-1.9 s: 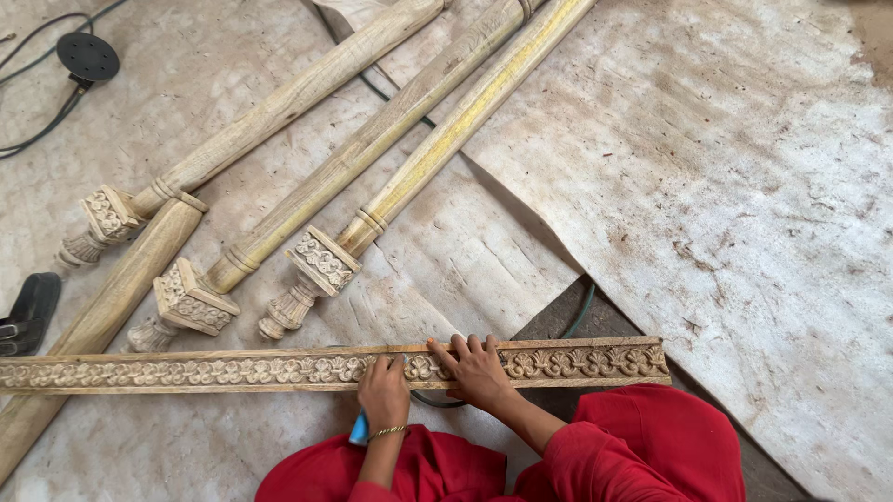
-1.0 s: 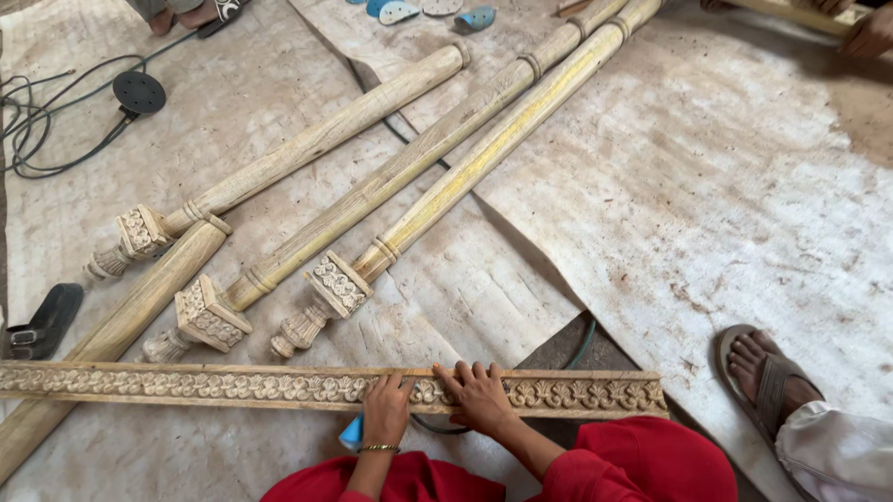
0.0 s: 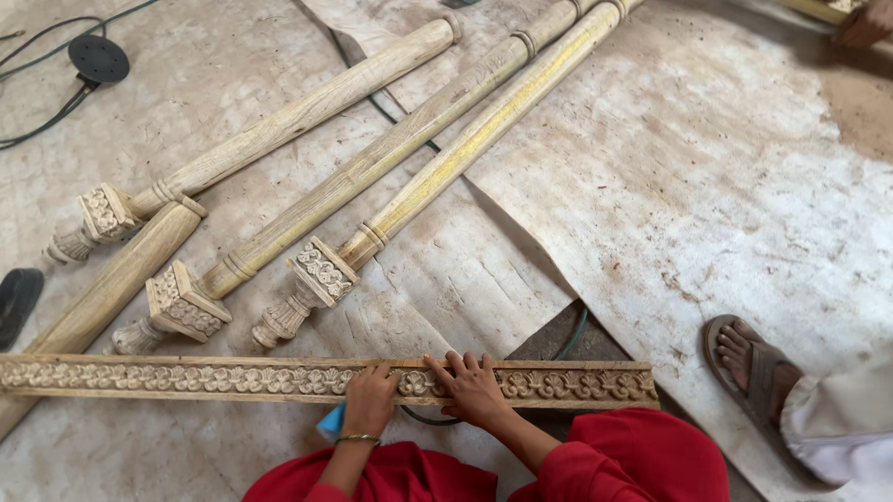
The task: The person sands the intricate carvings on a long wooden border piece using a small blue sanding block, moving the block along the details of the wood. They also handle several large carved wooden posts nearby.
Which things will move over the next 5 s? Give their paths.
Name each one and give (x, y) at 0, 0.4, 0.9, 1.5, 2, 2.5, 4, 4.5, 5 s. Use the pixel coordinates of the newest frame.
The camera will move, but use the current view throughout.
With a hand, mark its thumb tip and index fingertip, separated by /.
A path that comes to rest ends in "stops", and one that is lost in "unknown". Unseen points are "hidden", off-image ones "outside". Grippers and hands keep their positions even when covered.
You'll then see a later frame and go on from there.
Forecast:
blue sandpaper piece: (332, 421) (334, 421) (335, 416) (318, 368) (336, 343) (336, 349) (367, 374) (372, 374) (365, 368)
left hand: (390, 386)/(395, 381) (396, 383)/(399, 374) (396, 378)/(401, 370) (279, 341)/(298, 326) (318, 308)/(340, 299) (314, 322)/(342, 316) (430, 361)/(434, 360) (432, 362)/(432, 363) (427, 361)/(426, 362)
right hand: (445, 414)/(427, 356) (443, 416)/(426, 356) (445, 414)/(425, 354) (437, 411)/(439, 342) (439, 407)/(433, 340) (495, 374)/(474, 329) (461, 410)/(467, 341) stops

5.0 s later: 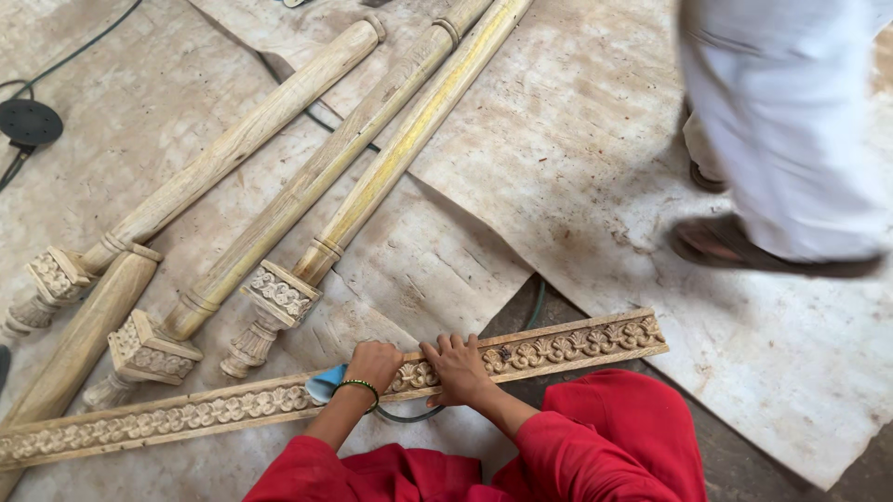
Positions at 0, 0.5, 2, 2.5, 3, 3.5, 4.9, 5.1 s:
blue sandpaper piece: (328, 381) (345, 375) (326, 401) (340, 384) (379, 360) (422, 393) (478, 352) (480, 349)
left hand: (390, 363)/(390, 364) (400, 369)/(399, 372) (379, 358)/(384, 359) (384, 355)/(389, 355) (381, 360)/(380, 351) (407, 374)/(413, 359) (394, 342)/(383, 338) (395, 344)/(383, 345)
right hand: (432, 409)/(424, 343) (432, 414)/(423, 346) (451, 394)/(437, 345) (450, 367)/(428, 335) (473, 370)/(440, 330) (424, 384)/(425, 356) (418, 352)/(421, 345) (417, 351)/(421, 344)

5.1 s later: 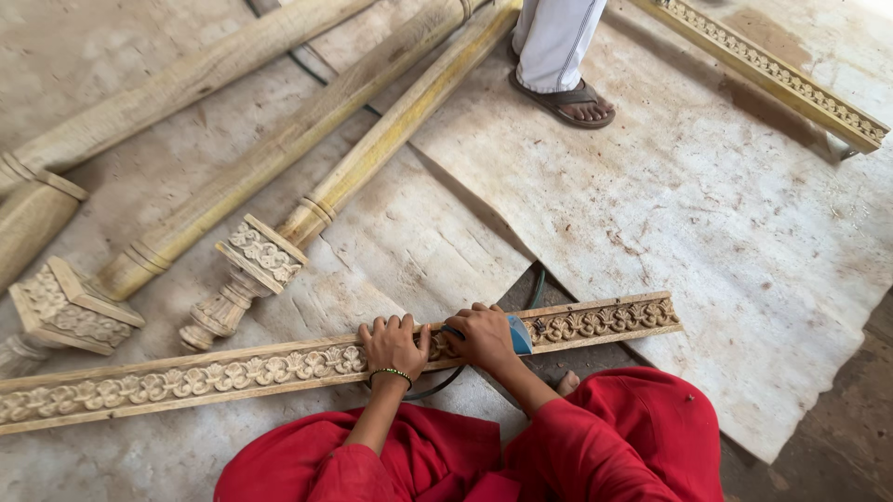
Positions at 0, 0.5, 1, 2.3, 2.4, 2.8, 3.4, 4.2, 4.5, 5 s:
blue sandpaper piece: (516, 335) (521, 332) (506, 317) (518, 337) (519, 341) (501, 312) (508, 329) (504, 341) (492, 335) (488, 330)
left hand: (426, 327)/(407, 328) (428, 331)/(410, 335) (429, 330)/(408, 336) (425, 330)/(408, 338) (425, 330)/(408, 337) (425, 334)/(406, 341) (424, 330)/(408, 337) (430, 355)/(413, 336) (466, 407)/(448, 386) (458, 411)/(441, 391)
right hand: (449, 336)/(452, 328) (452, 337)/(453, 332) (451, 339)/(452, 334) (448, 340)/(454, 333) (445, 343)/(449, 333) (449, 341)/(450, 335) (442, 343)/(440, 332) (493, 347)/(497, 334) (481, 342)/(487, 330) (478, 337)/(481, 325)

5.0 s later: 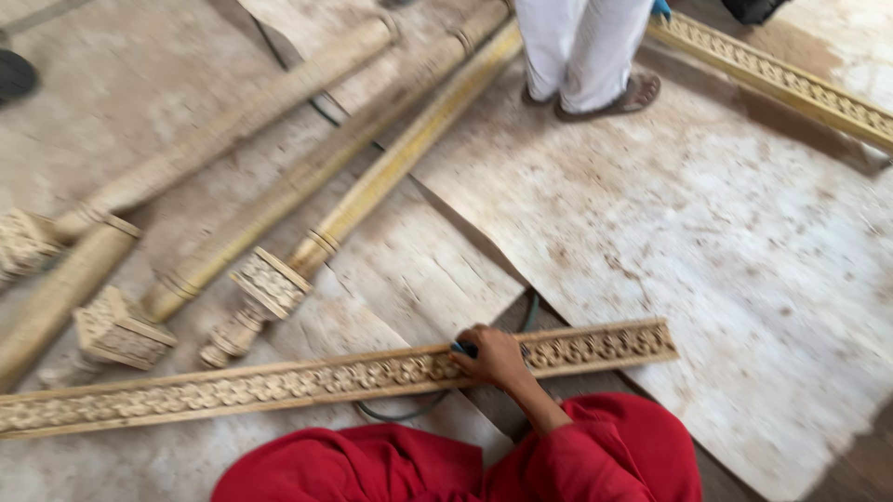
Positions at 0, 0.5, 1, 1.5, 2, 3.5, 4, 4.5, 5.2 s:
blue sandpaper piece: (465, 349) (463, 353) (454, 354) (447, 351) (469, 373) (439, 348) (483, 353) (486, 353) (477, 358)
left hand: (436, 428)/(422, 407) (378, 368)/(364, 349) (261, 413)/(243, 396) (212, 493)/(193, 473) (451, 450)/(439, 429) (387, 345)/(375, 328) (384, 347)/(373, 354) stops
right hand: (453, 356)/(458, 343) (451, 362)/(459, 349) (444, 367)/(452, 353) (437, 351)/(441, 349) (456, 337)/(451, 349) (430, 352)/(435, 350) (423, 356)/(423, 352) (425, 356)/(426, 355) (419, 353)/(413, 354)

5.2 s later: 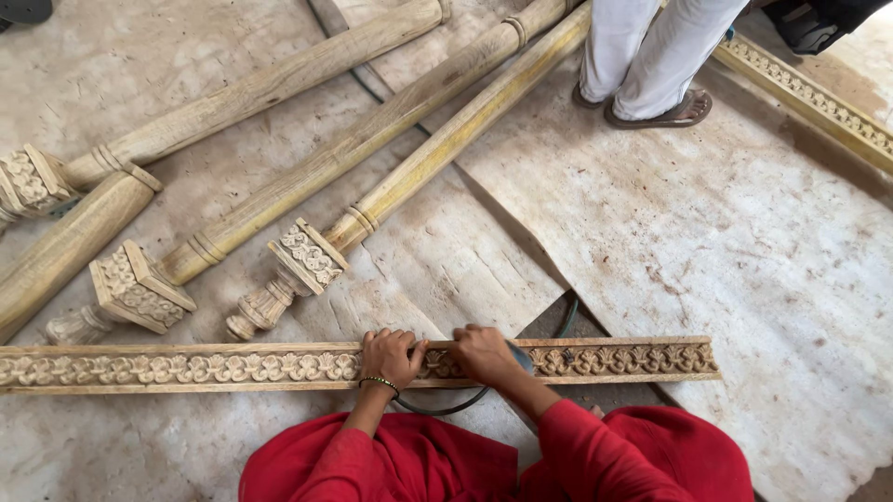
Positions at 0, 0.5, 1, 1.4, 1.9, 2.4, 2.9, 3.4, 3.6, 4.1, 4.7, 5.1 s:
blue sandpaper piece: (520, 357) (514, 334) (505, 326) (506, 343) (542, 392) (505, 415) (495, 407) (503, 416) (517, 427) (523, 431) (506, 423) (504, 420)
right hand: (460, 346)/(453, 347) (457, 354)/(452, 354) (451, 360)/(456, 357) (452, 374)/(455, 368) (467, 353)/(469, 351) (468, 365)/(473, 361) (466, 354)/(472, 352) (465, 353)/(470, 354) (479, 368)/(488, 370) (482, 367)/(492, 372) (473, 354)/(483, 357) (473, 354)/(485, 357)

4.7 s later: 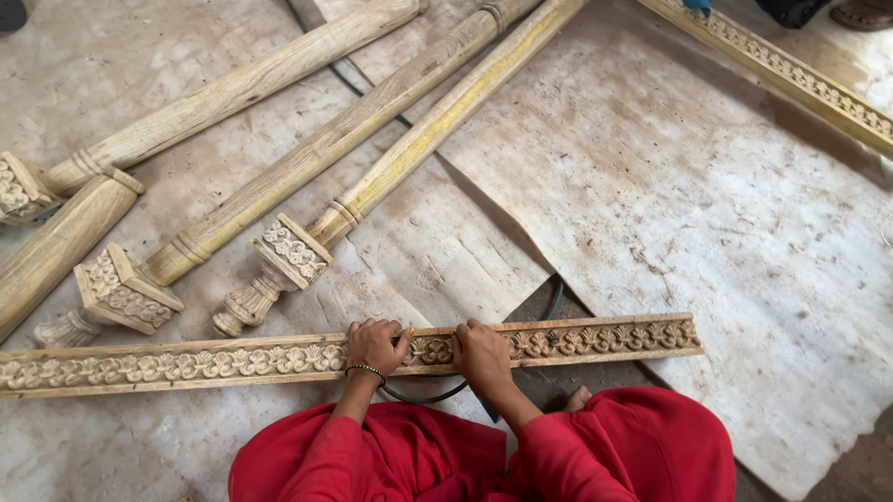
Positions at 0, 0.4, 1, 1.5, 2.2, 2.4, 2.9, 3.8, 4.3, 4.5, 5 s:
blue sandpaper piece: (487, 404) (485, 402) (482, 393) (496, 361) (486, 373) (488, 370) (453, 377) (369, 326) (375, 334) (376, 346) (379, 343)
left hand: (410, 332)/(398, 337) (409, 331)/(395, 339) (408, 332)/(395, 337) (409, 332)/(396, 340) (469, 365)/(466, 328) (467, 360)/(475, 340) (470, 362)/(463, 350) (428, 339)/(431, 332) (435, 335)/(437, 329) (432, 339)/(444, 332) (439, 340)/(445, 341)
right hand: (453, 339)/(463, 342) (453, 339)/(465, 342) (445, 343)/(447, 342) (451, 341)/(449, 340) (475, 366)/(469, 361) (496, 356)/(487, 352) (488, 362)/(475, 316) (457, 342)/(443, 277) (468, 358)/(464, 301) (470, 374)/(463, 306) (466, 381)/(460, 310)

